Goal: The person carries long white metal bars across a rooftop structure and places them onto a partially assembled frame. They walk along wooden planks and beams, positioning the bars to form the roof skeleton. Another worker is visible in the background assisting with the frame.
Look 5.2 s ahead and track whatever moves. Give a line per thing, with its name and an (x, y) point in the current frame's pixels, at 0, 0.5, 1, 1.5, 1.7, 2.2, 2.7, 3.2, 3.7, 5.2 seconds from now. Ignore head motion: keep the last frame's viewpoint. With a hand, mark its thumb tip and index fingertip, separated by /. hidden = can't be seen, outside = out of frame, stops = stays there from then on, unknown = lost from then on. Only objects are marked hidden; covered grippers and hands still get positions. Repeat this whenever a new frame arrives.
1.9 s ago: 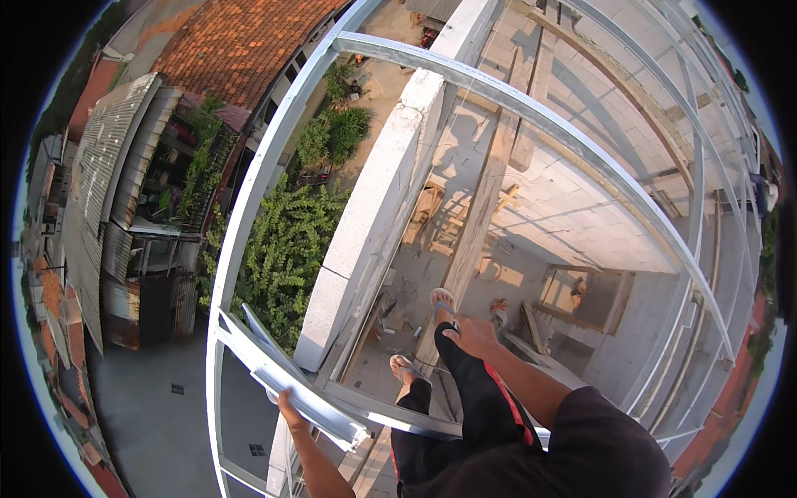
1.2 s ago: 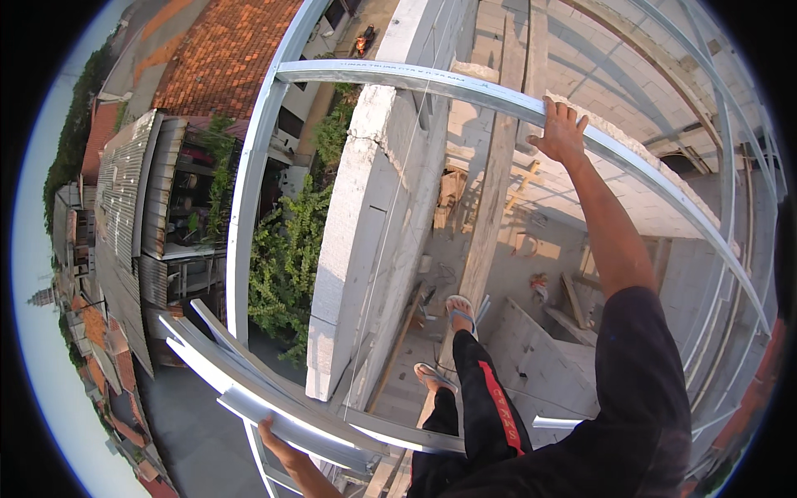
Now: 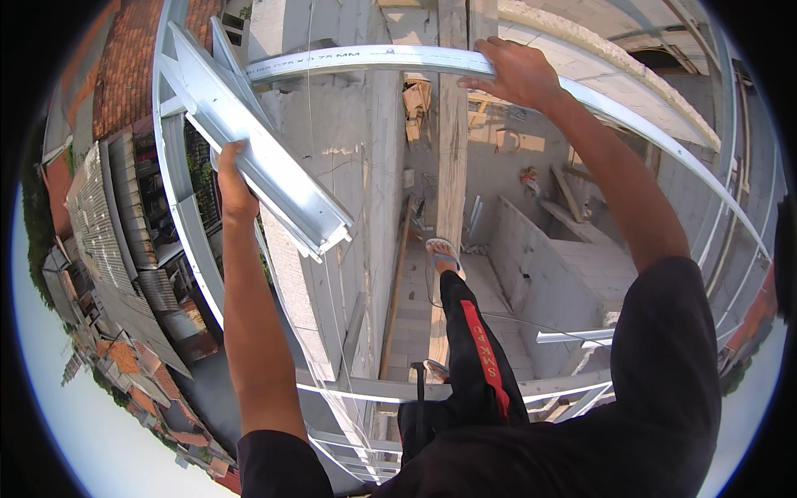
bundle of white metal channel bars: (259, 152) (263, 154) (259, 144) (253, 141) (249, 139) (247, 156) (259, 149) (265, 129) (265, 134) hidden
coiled clear plastic hose: (215, 159) (218, 160) (219, 159) (220, 158) (219, 162) (225, 164) (231, 166) (228, 157) (231, 161) hidden
left hand: (239, 144)/(247, 137) (246, 148)/(246, 143) (249, 150)/(244, 142) (252, 155)/(245, 145) (253, 156)/(248, 147) (260, 182)/(253, 171) (267, 170)/(251, 162) (269, 154)/(254, 146) (267, 157)/(257, 149) unknown
right hand: (465, 81)/(482, 55) (464, 84)/(490, 66) (464, 86)/(494, 73) (466, 91)/(487, 68) (468, 96)/(488, 71) (471, 103)/(493, 81) (478, 106)/(494, 79) (444, 118)/(453, 61) (450, 122)/(446, 73) outside

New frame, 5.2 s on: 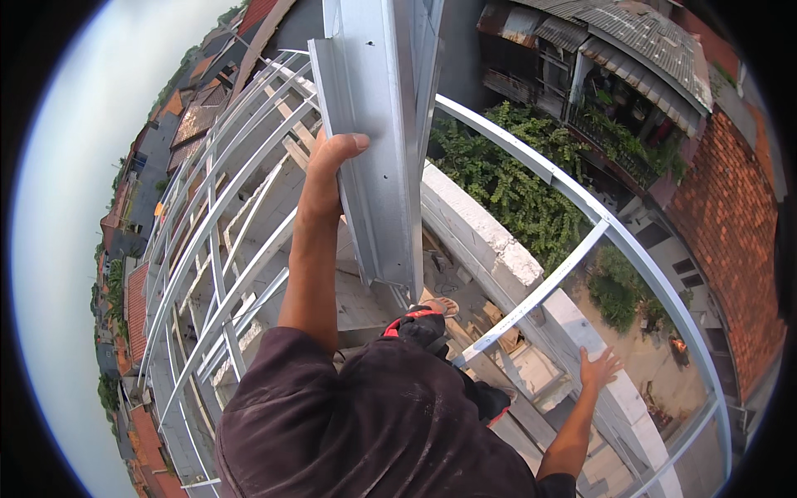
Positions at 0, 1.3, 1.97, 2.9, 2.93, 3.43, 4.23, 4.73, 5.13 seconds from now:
bundle of white metal channel bars: (380, 131) (199, 160) (318, 220) (375, 228) (370, 232) (290, 320) (301, 310) (331, 237) (476, 212)
coiled clear plastic hose: hidden hidden hidden hidden hidden (257, 76) (402, 212) (552, 343) outside
left hand: (367, 140)/(368, 112) (176, 160)/(191, 153) (304, 246)/(325, 234) (336, 268)/(356, 248) (333, 273)/(352, 253) (287, 339)/(303, 325) (294, 326)/(311, 313) (311, 246)/(331, 234) (448, 214)/(468, 217)
right hand: (582, 352)/(614, 347) (584, 354)/(615, 347) (595, 352)/(620, 346) (409, 196)/(403, 202) (410, 195)/(406, 200) (228, 82)/(230, 87) (364, 180)/(365, 180) (555, 282)/(548, 277) unknown

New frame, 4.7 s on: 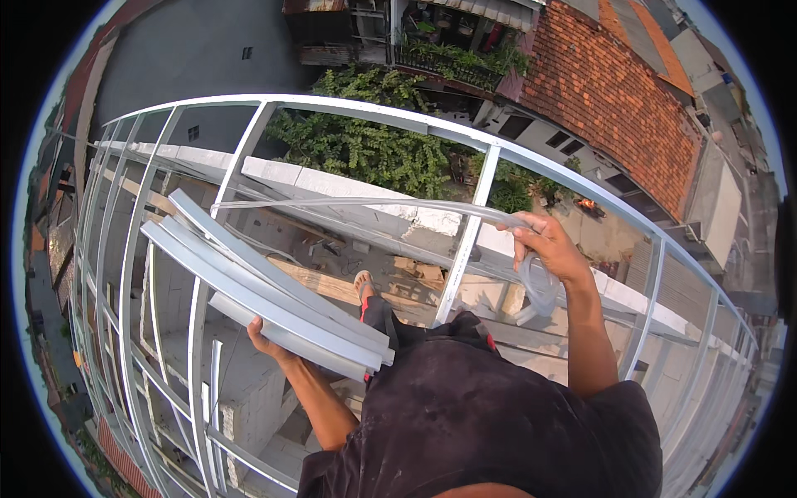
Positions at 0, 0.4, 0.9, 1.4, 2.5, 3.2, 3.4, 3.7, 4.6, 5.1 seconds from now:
bundle of white metal channel bars: (268, 296) (402, 198) (519, 247) (542, 257) (574, 266) (571, 267) (573, 268) (573, 265) (572, 259) (571, 245)
coiled clear plastic hose: (538, 281) (680, 390) (680, 404) (638, 392) (625, 374) (622, 378) (623, 378) (626, 373) (625, 367) (622, 366)
left hand: (257, 318)/(263, 292) (381, 214)/(393, 206) (509, 251)/(510, 251) (540, 256)/(537, 256) (577, 266)/(565, 262) (571, 270)/(564, 271) (574, 270)/(565, 270) (576, 269)/(565, 266) (577, 259)/(565, 257) (571, 257)/(557, 256)
right hand: (517, 232)/(503, 229) (690, 381)/(689, 368) (665, 413)/(663, 407) (635, 400)/(625, 410) (619, 377)/(609, 387) (617, 382)/(608, 391) (618, 382)/(609, 391) (621, 378)/(611, 387) (619, 373)/(612, 380) (620, 375)/(615, 377)

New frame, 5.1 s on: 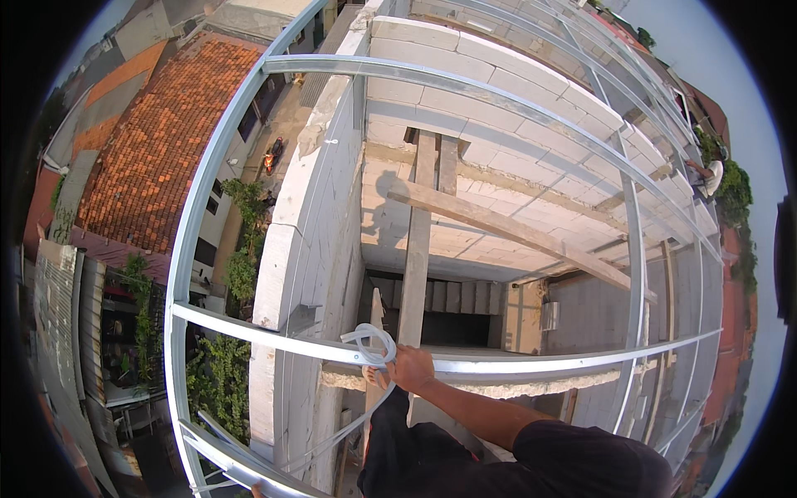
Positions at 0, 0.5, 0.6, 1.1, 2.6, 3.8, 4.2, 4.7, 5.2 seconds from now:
bundle of white metal channel bars: (243, 463) (230, 400) (233, 363) (246, 317) (260, 301) (274, 225) (266, 228) (257, 241) (264, 250)
coiled clear plastic hose: (374, 345) (377, 346) (377, 347) (370, 353) (377, 343) (453, 71) (461, 104) (463, 107) (459, 75)
left hand: (254, 476)/(261, 465) (226, 423)/(231, 407) (224, 383)/(229, 368) (235, 319)/(249, 311) (255, 313)/(265, 302) (272, 232)/(274, 236) (262, 232)/(267, 241) (252, 241)/(257, 253) (263, 263)/(264, 270)
right hand: (387, 351)/(394, 350) (389, 359)/(395, 355) (390, 357)/(394, 353) (386, 362)/(390, 350) (390, 353)/(392, 346) (458, 78)/(465, 85) (461, 79)/(470, 83) (464, 90)/(465, 79) (460, 82)/(470, 92)

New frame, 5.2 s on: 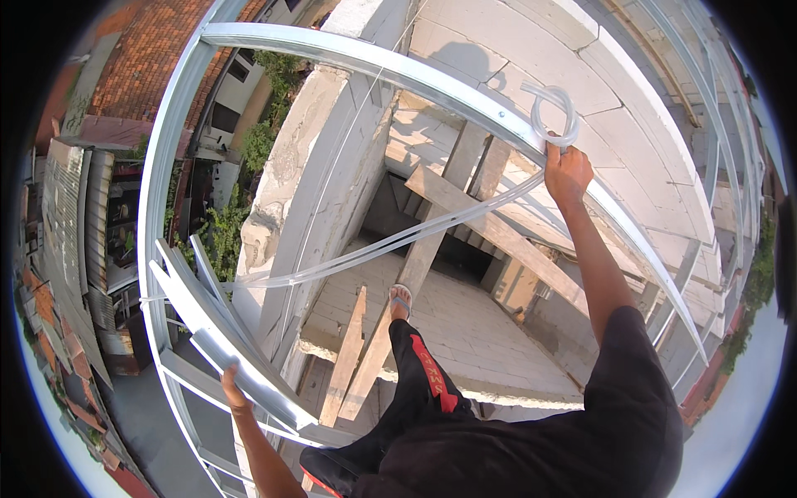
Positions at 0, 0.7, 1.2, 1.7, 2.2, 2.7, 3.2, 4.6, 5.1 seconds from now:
bundle of white metal channel bars: (230, 339) (234, 340) (231, 341) (233, 340) (228, 343) (236, 338) (264, 361) (445, 195) (460, 164)
coiled clear plastic hose: (553, 117) (550, 121) (551, 115) (548, 114) (536, 124) (532, 122) (544, 123) (601, 136) (595, 147)
left hand: (231, 369)/(234, 358) (241, 364)/(238, 347) (236, 366)/(236, 353) (232, 362)/(237, 350) (226, 359)/(233, 349) (228, 350)/(236, 339) (291, 410)/(292, 399) (451, 179)/(452, 187) (463, 155)/(463, 156)
right hand: (546, 138)/(555, 155) (545, 142)/(556, 152) (544, 134)/(558, 146) (544, 133)/(550, 140) (537, 143)/(540, 146) (535, 137)/(539, 143) (544, 141)/(537, 140) (588, 152)/(574, 148) (581, 159)/(582, 150)

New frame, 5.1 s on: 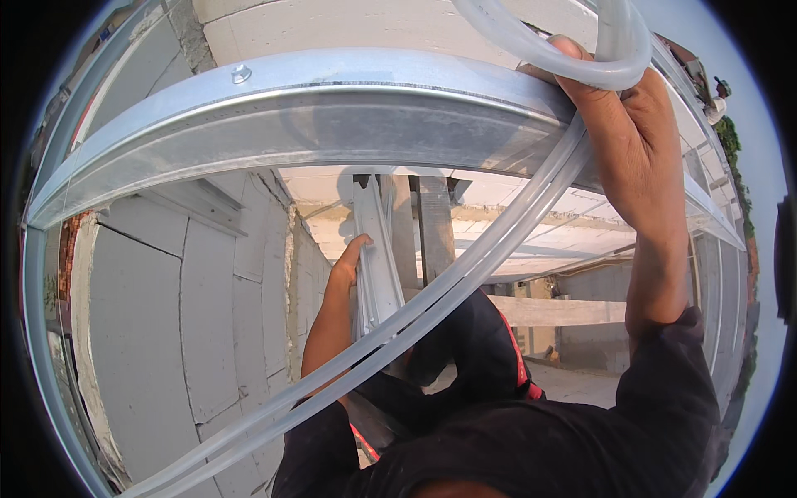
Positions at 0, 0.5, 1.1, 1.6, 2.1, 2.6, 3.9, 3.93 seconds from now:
bundle of white metal channel bars: (377, 261) (393, 273) (403, 258) (412, 228) (415, 216) stops
coiled clear plastic hose: (567, 31) (337, 197) hidden hidden hidden hidden hidden hidden
left hand: (377, 246)/(382, 246) (389, 256)/(394, 258) (399, 241)/(400, 242) (408, 214)/(404, 220) (419, 205)/(408, 213) (414, 198)/(399, 207) (372, 205)/(351, 202) (370, 207)/(349, 203)
right hand: (562, 73)/(543, 76) (506, 172)/(508, 135) (388, 344)/(389, 336) (391, 348)/(391, 342) (393, 351)/(392, 347) (395, 354)/(393, 347) (396, 339)/(399, 329) (397, 336)/(401, 326)

